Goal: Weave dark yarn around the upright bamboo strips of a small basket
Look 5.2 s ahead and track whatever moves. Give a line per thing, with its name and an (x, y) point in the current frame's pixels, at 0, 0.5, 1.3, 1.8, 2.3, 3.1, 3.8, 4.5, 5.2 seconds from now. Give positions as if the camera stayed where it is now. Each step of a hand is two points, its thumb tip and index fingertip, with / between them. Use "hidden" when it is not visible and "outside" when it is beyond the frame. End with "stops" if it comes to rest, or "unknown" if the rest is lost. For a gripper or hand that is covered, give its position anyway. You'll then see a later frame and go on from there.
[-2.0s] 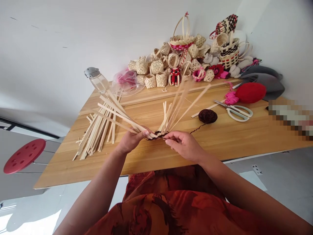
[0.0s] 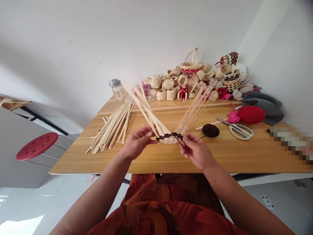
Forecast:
unfinished bamboo basket with long strips: (170, 138) (169, 137) (161, 140) (161, 140) (158, 131) (135, 122) (154, 134) (150, 134) (150, 134)
ball of dark brown yarn: (211, 131) (211, 131) (211, 131) (211, 131) (211, 131) (214, 142) (217, 140) stops
left hand: (154, 134)/(156, 130) (142, 131)/(144, 126) (154, 135)/(157, 129) (157, 138)/(158, 131) (155, 139)/(170, 132) (142, 135)/(151, 127) (152, 138)/(157, 136) (140, 133)/(141, 130) (137, 129)/(138, 119)
right hand: (182, 137)/(185, 141) (182, 137)/(186, 140) (166, 138)/(170, 141) (165, 138)/(169, 141) (166, 139)/(166, 132) (181, 136)/(180, 138) (187, 131)/(188, 133) (183, 135)/(183, 137) (182, 140)/(182, 141)

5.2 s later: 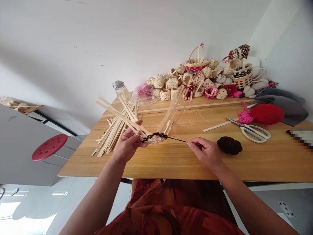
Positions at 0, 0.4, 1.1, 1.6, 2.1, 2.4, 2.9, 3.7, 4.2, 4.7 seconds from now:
unfinished bamboo basket with long strips: (155, 138) (153, 138) (157, 145) (157, 143) (157, 143) (156, 143) (158, 143) (157, 143) (156, 144) (158, 146)
left hand: (141, 133)/(141, 122) (143, 132)/(141, 119) (155, 138)/(157, 128) (153, 136)/(154, 125) (152, 136)/(153, 125) (150, 135)/(150, 123) (142, 132)/(142, 119) (142, 132)/(141, 118) (142, 134)/(141, 120) (144, 135)/(144, 122)
right hand: (189, 144)/(189, 144) (191, 142)/(190, 143) (205, 129)/(205, 129) (204, 135)/(203, 135) (203, 136)/(202, 136) (196, 139)/(197, 141) (191, 140)/(189, 142) (188, 142)/(187, 138) (186, 146)/(183, 139) (183, 148)/(181, 146)

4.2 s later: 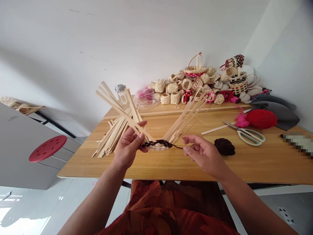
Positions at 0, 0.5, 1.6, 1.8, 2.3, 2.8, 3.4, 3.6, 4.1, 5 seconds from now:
unfinished bamboo basket with long strips: (157, 145) (159, 147) (176, 144) (176, 149) (175, 154) (175, 154) (175, 154) (176, 154) (161, 139) (176, 150)
left hand: (144, 134)/(143, 122) (146, 135)/(146, 123) (163, 139)/(164, 128) (168, 144)/(175, 133) (168, 149)/(178, 145) (175, 150)/(176, 150) (174, 149)/(173, 151) (176, 150)/(175, 151) (164, 140)/(165, 143) (173, 147)/(168, 150)
right hand: (185, 147)/(183, 141) (183, 149)/(181, 148) (188, 144)/(186, 146) (183, 147)/(181, 148) (181, 150)/(180, 153) (179, 151)/(178, 154) (179, 151)/(179, 154) (179, 150)/(178, 153) (186, 151)/(186, 153) (176, 145)/(178, 150)

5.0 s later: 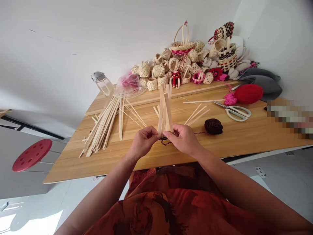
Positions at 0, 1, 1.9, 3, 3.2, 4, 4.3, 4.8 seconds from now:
left hand: (162, 135)/(158, 138) (165, 131)/(169, 132) (164, 129)/(169, 122) (170, 133)/(167, 130) (168, 132)/(164, 131) (169, 135)/(170, 128) (171, 136)/(171, 133) (165, 133)/(164, 131)
right hand: (165, 132)/(168, 137) (167, 129)/(171, 134) (166, 130)/(168, 133) (164, 131)/(168, 132) (164, 131)/(168, 132) (167, 131)/(172, 132) (166, 133)/(169, 136) (169, 130)/(169, 133)

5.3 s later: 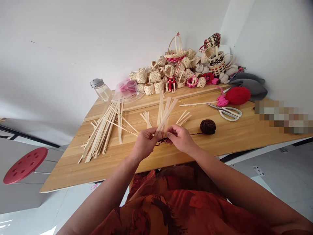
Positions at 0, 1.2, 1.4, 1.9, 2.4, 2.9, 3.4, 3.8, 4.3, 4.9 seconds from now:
unfinished bamboo basket with long strips: (163, 138) (144, 135) (142, 137) (150, 136) (151, 137) (151, 138) (154, 141) (155, 144) (154, 145) (156, 143)
left hand: (165, 136)/(166, 133) (156, 140)/(159, 133) (154, 136)/(156, 133) (151, 129)/(153, 130) (152, 131)/(155, 134) (142, 137)/(144, 131) (149, 146)/(152, 135) (153, 153)/(154, 145) (150, 152)/(152, 153) (150, 151)/(154, 147)
right hand: (163, 133)/(167, 134) (181, 125)/(184, 129) (178, 128)/(181, 131) (179, 135)/(179, 136) (157, 138)/(157, 131) (157, 136)/(162, 138) (160, 146)/(160, 147) (162, 153)/(157, 153) (162, 156)/(155, 156) (164, 154)/(157, 154)

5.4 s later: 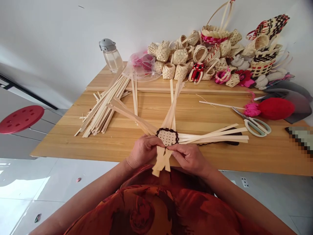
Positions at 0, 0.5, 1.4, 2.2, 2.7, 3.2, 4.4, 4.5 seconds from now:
right hand: (172, 151)/(165, 149) (171, 151)/(167, 147) (171, 143)/(176, 151) (170, 147)/(169, 148) (170, 143)/(175, 150) (170, 143)/(177, 151) (178, 144)/(177, 137) (180, 144)/(179, 137)

